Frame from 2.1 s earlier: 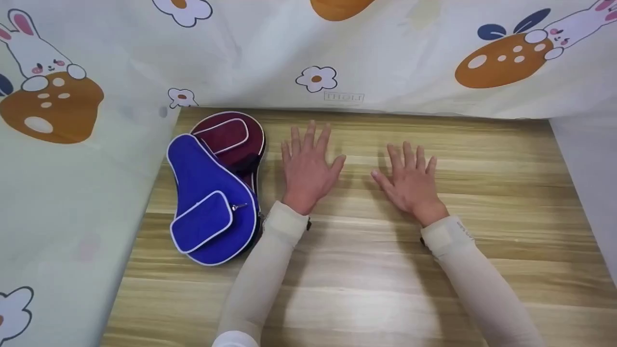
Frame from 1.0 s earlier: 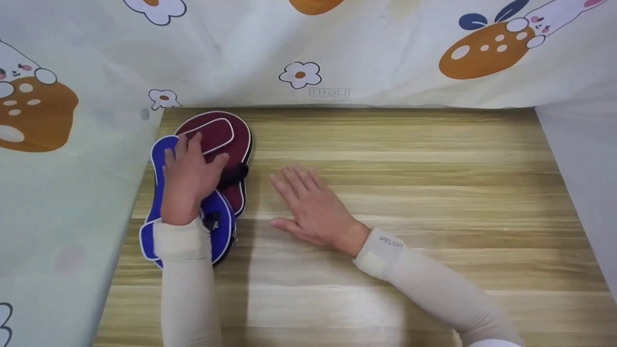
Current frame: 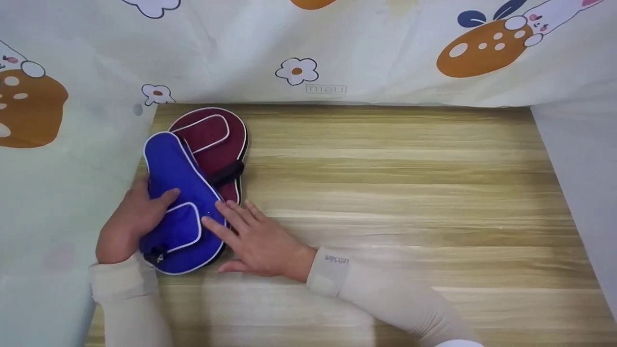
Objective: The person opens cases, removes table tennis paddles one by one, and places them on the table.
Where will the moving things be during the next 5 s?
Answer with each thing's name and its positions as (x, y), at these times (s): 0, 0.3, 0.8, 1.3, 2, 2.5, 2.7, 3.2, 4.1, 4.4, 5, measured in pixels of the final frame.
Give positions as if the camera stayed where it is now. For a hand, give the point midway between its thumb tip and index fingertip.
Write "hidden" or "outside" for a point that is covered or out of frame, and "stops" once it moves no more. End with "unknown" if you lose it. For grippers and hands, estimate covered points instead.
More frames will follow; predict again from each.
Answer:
blue paddle case: (183, 205) (183, 206) (195, 201) (204, 197) (224, 186) (271, 181) (286, 182) (317, 188) (342, 201) stops
maroon paddle case: (215, 147) (215, 147) (221, 145) (224, 141) (227, 130) (212, 151) stops
left hand: (158, 181) (158, 185) (174, 183) (180, 177) (197, 166) (254, 172) (274, 178) (310, 183) (340, 199) (335, 194) (333, 171)
right hand: (209, 247) (208, 248) (216, 234) (224, 220) (250, 202) (305, 191) (320, 193) (351, 203) (370, 215) (368, 212) (340, 239)

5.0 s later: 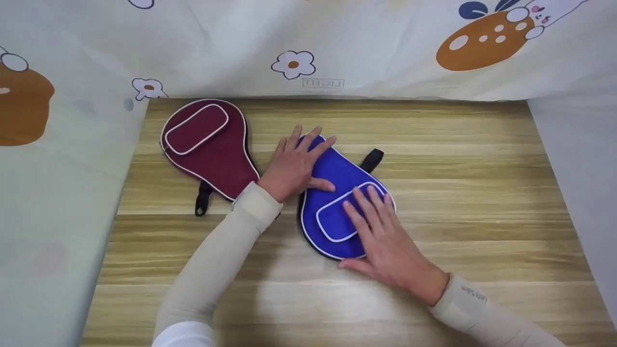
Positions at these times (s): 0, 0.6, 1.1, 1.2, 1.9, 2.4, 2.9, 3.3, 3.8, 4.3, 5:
blue paddle case: (340, 199) (343, 200) (337, 209) (336, 209) (347, 206) (352, 219) (353, 220) stops
left hand: (331, 167) (331, 172) (316, 190) (312, 194) (309, 238) (327, 266) (344, 271) (344, 272) (345, 274) stops
right hand: (339, 236) (343, 233) (357, 231) (361, 229) (392, 191) (394, 177) (369, 154) (336, 148) (318, 157) (320, 163) (324, 166)

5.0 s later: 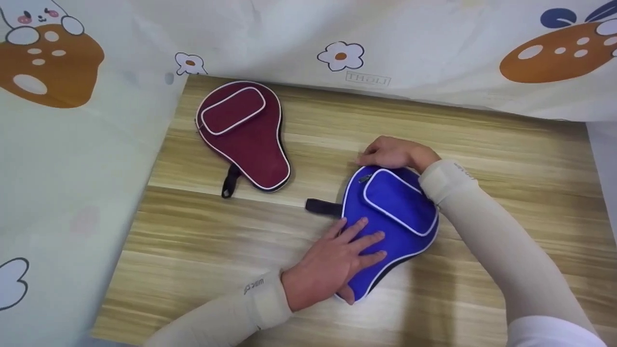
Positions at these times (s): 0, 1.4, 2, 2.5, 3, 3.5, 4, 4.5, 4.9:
blue paddle case: (384, 227) (385, 226) (384, 225) (384, 224) (383, 223) (381, 221) (379, 213) (375, 202) (371, 196)
left hand: (365, 282) (366, 282) (368, 282) (367, 281) (367, 280) (369, 275) (372, 264) (370, 252) (370, 245)
right hand: (356, 165) (365, 162) (361, 164) (371, 163) (390, 163) (397, 164) (408, 163) (412, 161) (415, 165)

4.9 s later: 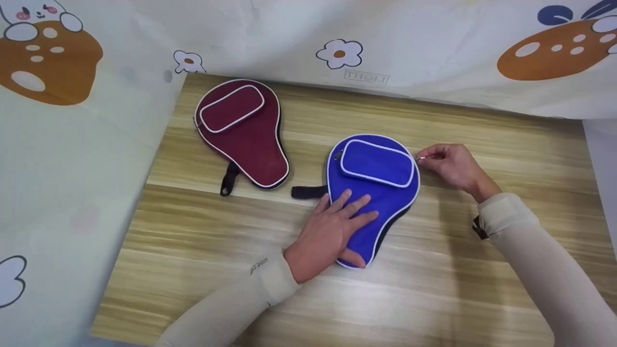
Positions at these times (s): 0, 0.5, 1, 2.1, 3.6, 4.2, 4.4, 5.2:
right hand: (413, 163) (412, 179) (409, 197) (381, 240) (346, 271) (349, 272) (358, 271) (400, 204)

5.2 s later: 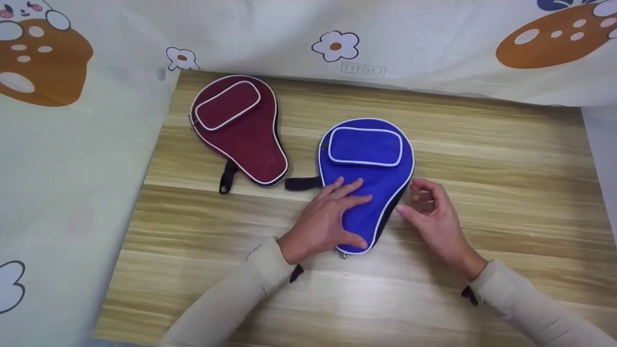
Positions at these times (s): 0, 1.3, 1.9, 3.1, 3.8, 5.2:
blue paddle case: (364, 180) (364, 180) (365, 178) (356, 171) (331, 173) hidden
left hand: (366, 224) (365, 223) (384, 251) (371, 223) (307, 209) unknown
right hand: (401, 197) (402, 166) (400, 160) (398, 170) (388, 181) (358, 194)

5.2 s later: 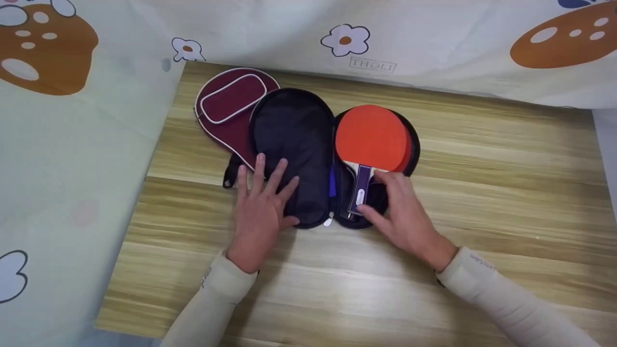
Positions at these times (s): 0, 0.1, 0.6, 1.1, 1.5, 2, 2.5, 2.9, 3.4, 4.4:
orange-red paddle with purple handle: (370, 148) (370, 148) (370, 148) (374, 147) (385, 144) (389, 143) (415, 133) (467, 126) (547, 144) (569, 161)
right hand: (363, 192) (357, 196) (348, 196) (365, 195) (400, 186) (406, 180) (432, 173) (482, 169) (554, 185) (574, 202)

